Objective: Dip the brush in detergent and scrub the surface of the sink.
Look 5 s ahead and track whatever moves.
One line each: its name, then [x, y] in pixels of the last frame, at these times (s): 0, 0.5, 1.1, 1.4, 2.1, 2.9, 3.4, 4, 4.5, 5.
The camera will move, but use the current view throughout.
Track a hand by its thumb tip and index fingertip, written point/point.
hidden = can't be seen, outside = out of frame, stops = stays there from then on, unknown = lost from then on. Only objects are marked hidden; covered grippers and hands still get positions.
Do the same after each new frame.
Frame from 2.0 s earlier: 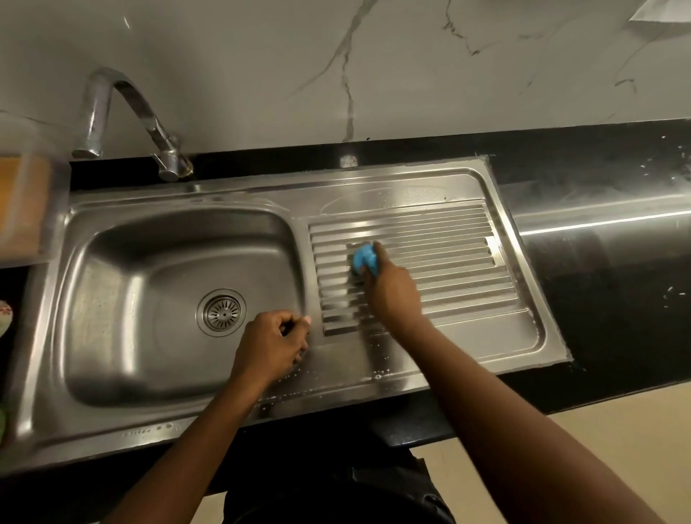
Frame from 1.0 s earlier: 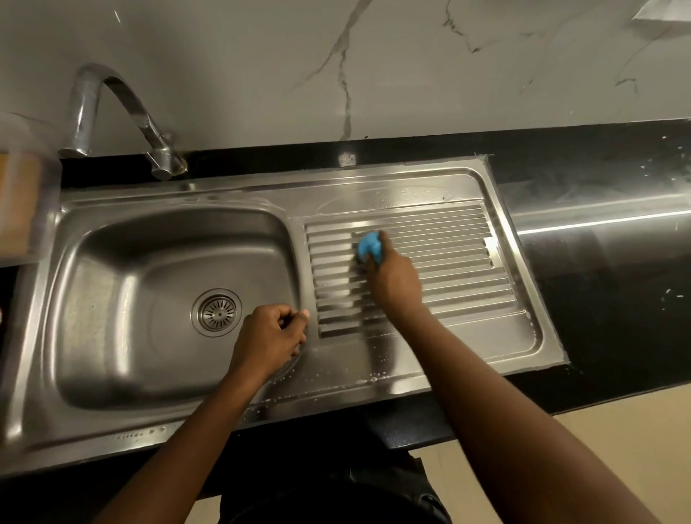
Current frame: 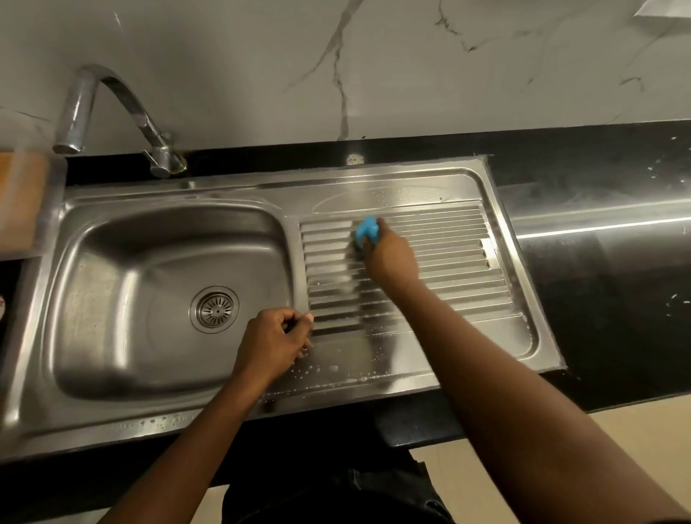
blue scrub brush: [367, 231] [379, 229] [294, 238] [356, 237] [445, 237] [497, 234] [483, 221] [309, 259] [289, 252] [294, 320]
left hand: [311, 313]/[311, 331] [318, 303]/[318, 322] [305, 306]/[305, 326] [316, 304]/[317, 324] [362, 300]/[363, 318] [353, 304]/[355, 321] [351, 316]/[355, 334] [302, 317]/[305, 341] [258, 339]/[262, 362] [237, 343]/[242, 364]
right hand: [367, 236]/[380, 217] [379, 233]/[389, 213] [299, 250]/[308, 216] [360, 244]/[366, 214] [444, 242]/[459, 219] [493, 239]/[500, 226] [479, 226]/[488, 212] [315, 266]/[315, 231] [292, 256]/[293, 226] [290, 327]/[292, 313]

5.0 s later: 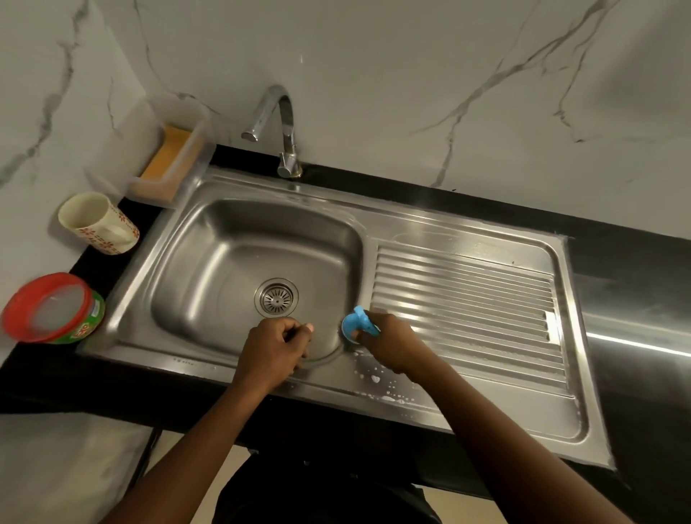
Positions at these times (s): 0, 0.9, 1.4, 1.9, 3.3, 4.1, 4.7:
blue scrub brush: [357, 324] [73, 266] [38, 305] [26, 297] [376, 232] [381, 237] [527, 264]
left hand: [308, 325]/[306, 344] [131, 318]/[134, 344] [91, 339]/[99, 356] [92, 338]/[97, 356] [336, 288]/[328, 306] [359, 291]/[351, 309] [394, 294]/[389, 311]
right hand: [354, 328]/[356, 318] [73, 268]/[82, 261] [40, 301]/[52, 291] [35, 288]/[51, 293] [372, 236]/[386, 224] [379, 245]/[393, 228] [519, 271]/[531, 268]

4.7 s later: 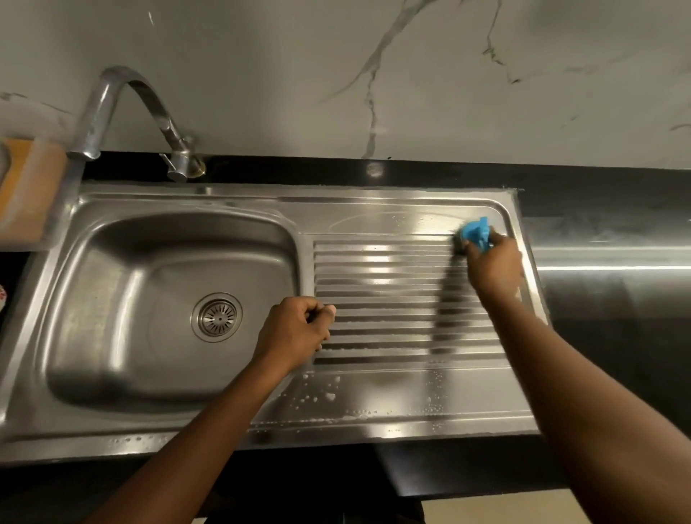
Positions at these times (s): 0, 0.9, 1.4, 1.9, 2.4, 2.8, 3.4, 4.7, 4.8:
blue scrub brush: [476, 233] [509, 234] [487, 227] [372, 218] [488, 209] [389, 210] [435, 204] [362, 220] [391, 208]
left hand: [333, 305]/[331, 326] [374, 303]/[374, 320] [370, 302]/[370, 319] [356, 289]/[355, 306] [364, 298]/[363, 314] [364, 293]/[363, 309] [358, 291]/[360, 308] [306, 300]/[306, 320] [303, 299]/[303, 319]
right hand: [469, 243]/[481, 235] [503, 242]/[516, 232] [480, 238]/[492, 228] [369, 229]/[380, 208] [478, 216]/[489, 210] [386, 219]/[396, 202] [428, 212]/[436, 208] [361, 228]/[372, 206] [387, 216]/[399, 203]

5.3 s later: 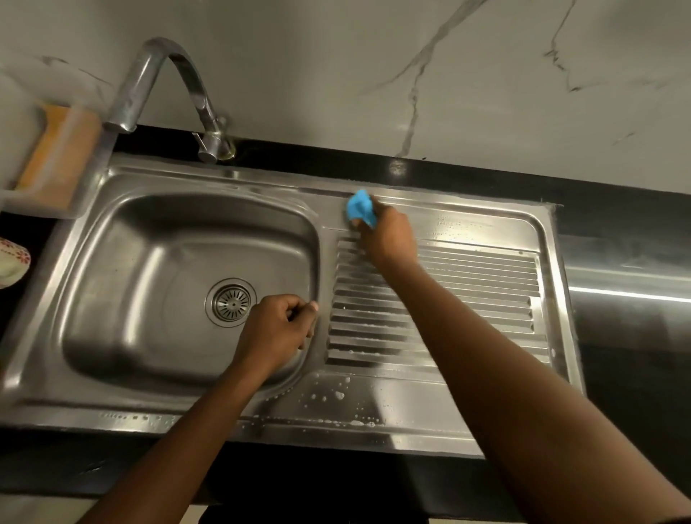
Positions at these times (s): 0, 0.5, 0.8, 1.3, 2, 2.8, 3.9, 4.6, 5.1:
blue scrub brush: [362, 208] [490, 223] [346, 217] [364, 217] [238, 192] [236, 188] [212, 189] [143, 173] [156, 176]
left hand: [314, 302]/[312, 325] [319, 305]/[317, 326] [307, 307]/[306, 328] [264, 305]/[262, 327] [183, 285]/[182, 303] [187, 284]/[185, 302] [143, 286]/[144, 305] [133, 297]/[131, 317] [130, 295]/[128, 316]
right hand: [357, 215]/[369, 201] [481, 231]/[493, 225] [344, 224]/[357, 207] [360, 225]/[378, 211] [242, 204]/[259, 173] [234, 201]/[253, 181] [216, 201]/[230, 169] [138, 183]/[159, 178] [153, 187]/[170, 179]

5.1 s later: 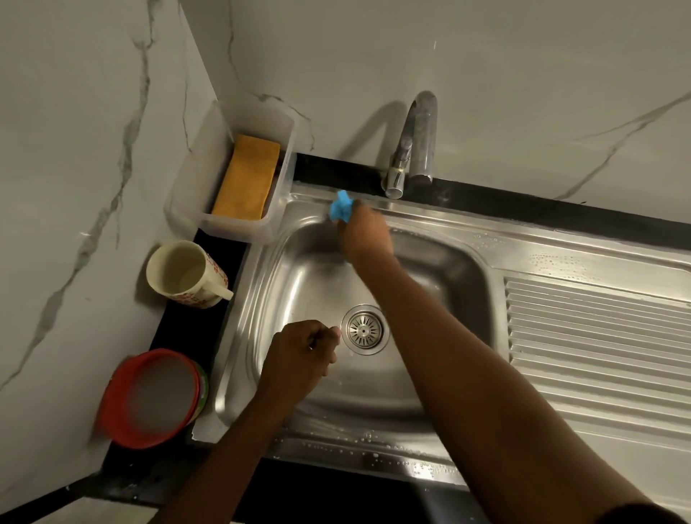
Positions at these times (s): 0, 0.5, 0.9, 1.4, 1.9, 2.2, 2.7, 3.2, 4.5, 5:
blue scrub brush: [341, 207] [417, 226] [360, 215] [309, 211] [284, 209] [271, 280] [281, 212] [266, 292] [285, 410] [306, 411]
clear plastic tub with orange sponge: [238, 172] [238, 172] [238, 172] [241, 165] [227, 143] [229, 142] [229, 143] [238, 177] stops
left hand: [336, 327]/[334, 348] [335, 320]/[336, 337] [306, 288]/[300, 301] [265, 232]/[257, 215] [249, 202]/[244, 206] [245, 198]/[237, 209] [245, 198]/[241, 203] [258, 231]/[250, 230] [244, 296]/[233, 277] [240, 402]/[230, 385]
right hand: [341, 218]/[350, 211] [415, 238]/[431, 220] [358, 225]/[372, 210] [306, 220]/[322, 206] [280, 219]/[292, 202] [269, 294]/[280, 260] [275, 223]/[290, 205] [262, 304]/[277, 271] [290, 429]/[291, 392] [306, 439]/[314, 408]

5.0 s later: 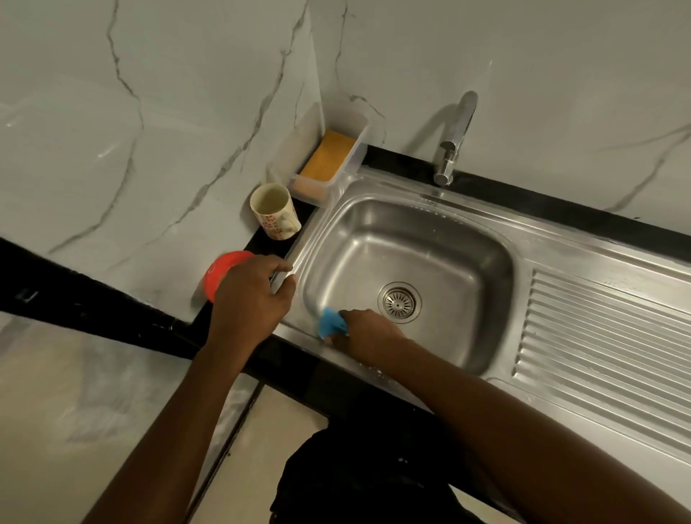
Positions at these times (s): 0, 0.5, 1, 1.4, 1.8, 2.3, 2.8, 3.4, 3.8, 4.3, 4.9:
blue scrub brush: [333, 323] [375, 341] [303, 274] [223, 274] [223, 279] [325, 280] [327, 272] [345, 237] [329, 272] [327, 282] [332, 271]
left hand: [291, 274]/[287, 264] [308, 310]/[307, 299] [233, 295]/[230, 289] [212, 297]/[212, 296] [215, 300]/[214, 302] [264, 311]/[270, 304] [288, 294]/[295, 291] [292, 283]/[299, 279] [296, 275]/[304, 273] stops
right hand: [328, 339]/[339, 327] [368, 353]/[381, 339] [303, 277]/[309, 277] [226, 277]/[228, 255] [225, 281]/[229, 262] [334, 278]/[329, 285] [325, 261]/[325, 273] [344, 235]/[341, 234] [329, 281]/[326, 271] [330, 290]/[325, 276] [333, 280]/[332, 271]

